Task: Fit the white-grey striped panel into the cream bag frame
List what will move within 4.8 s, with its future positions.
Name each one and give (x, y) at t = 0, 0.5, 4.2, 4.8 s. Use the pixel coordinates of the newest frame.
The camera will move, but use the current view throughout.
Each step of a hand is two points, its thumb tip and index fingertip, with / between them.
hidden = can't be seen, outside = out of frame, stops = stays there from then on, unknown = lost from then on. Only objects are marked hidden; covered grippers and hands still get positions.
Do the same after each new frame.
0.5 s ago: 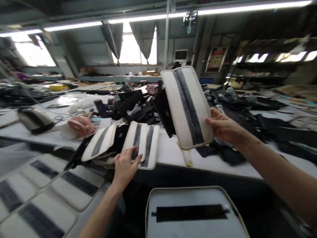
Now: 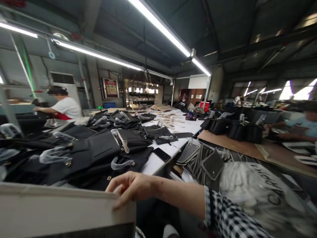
white-grey striped panel: (67, 217) (66, 221) outside outside
right hand: (115, 211)/(105, 199) (121, 195)/(121, 194) outside unknown

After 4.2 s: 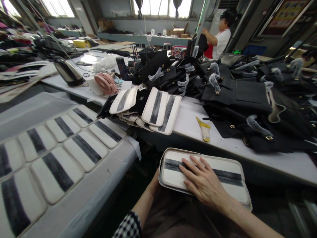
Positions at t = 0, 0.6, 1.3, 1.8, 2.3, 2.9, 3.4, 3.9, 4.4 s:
cream-rimmed bag frame: hidden (205, 182) (207, 183) (208, 183) (210, 182) (212, 182) (213, 182) (212, 181) (206, 183)
white-grey striped panel: (204, 175) (204, 178) (208, 178) (208, 178) (209, 179) (210, 180) (210, 180) (211, 178) (204, 180)
right hand: (187, 180)/(179, 168) (176, 183)/(170, 166) (177, 181)/(169, 163) (174, 178)/(168, 163) (174, 178)/(169, 163) (174, 178)/(170, 162) (175, 178)/(171, 162) (174, 177)/(171, 161) (176, 183)/(174, 159)

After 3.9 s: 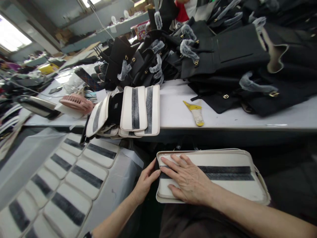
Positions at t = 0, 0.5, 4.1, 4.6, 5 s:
cream-rimmed bag frame: (212, 177) (199, 184) (222, 176) (211, 176) (209, 179)
white-grey striped panel: (210, 174) (201, 180) (221, 176) (211, 176) (209, 178)
left hand: (158, 171)/(158, 158) (157, 173)/(151, 152) (264, 194)/(266, 175) (264, 194)/(264, 174) (261, 189)/(264, 178)
right hand: (168, 187)/(160, 169) (170, 196)/(160, 169) unknown

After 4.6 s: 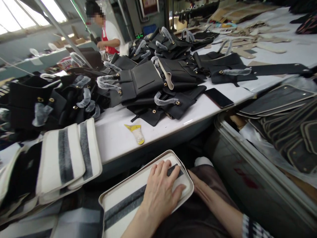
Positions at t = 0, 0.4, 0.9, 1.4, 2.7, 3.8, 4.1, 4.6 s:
cream-rimmed bag frame: (145, 197) (143, 202) (139, 203) (138, 201) (136, 200) stops
white-grey striped panel: (145, 196) (143, 200) (139, 203) (137, 200) stops
left hand: (183, 186)/(181, 168) (180, 184)/(180, 173) (174, 186)/(177, 176) (175, 187)/(176, 177) (178, 184)/(176, 165) (178, 185)/(179, 170) (179, 185)/(180, 170) (178, 186)/(179, 173)

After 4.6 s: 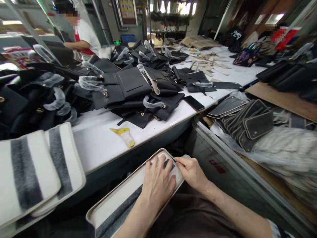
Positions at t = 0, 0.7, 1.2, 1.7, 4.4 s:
white-grey striped panel: (135, 200) (133, 200) (133, 201) (135, 201) (139, 194)
left hand: (174, 174)/(173, 163) (175, 175)/(173, 163) (173, 175)/(173, 157) (174, 176)/(174, 161) (146, 195)/(148, 187)
right hand: (178, 161)/(172, 163) (177, 162)/(171, 166) (177, 165)/(169, 164) (176, 171)/(171, 164) (172, 165)/(174, 162)

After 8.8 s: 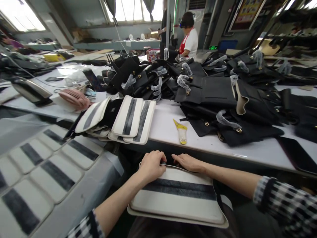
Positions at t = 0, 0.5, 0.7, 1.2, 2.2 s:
cream-rimmed bag frame: (177, 195) (176, 195) (175, 196) (174, 195) (169, 195)
white-grey striped panel: (176, 190) (175, 190) (175, 191) (174, 191) (169, 191)
left hand: (162, 166)/(165, 163) (161, 167)/(164, 166) (160, 168)/(164, 167) (150, 168)/(154, 167) (147, 169)/(148, 167)
right hand: (172, 155)/(174, 166) (171, 162)/(171, 168) (169, 164)/(170, 169) (164, 163)/(166, 169) (150, 162)/(153, 168)

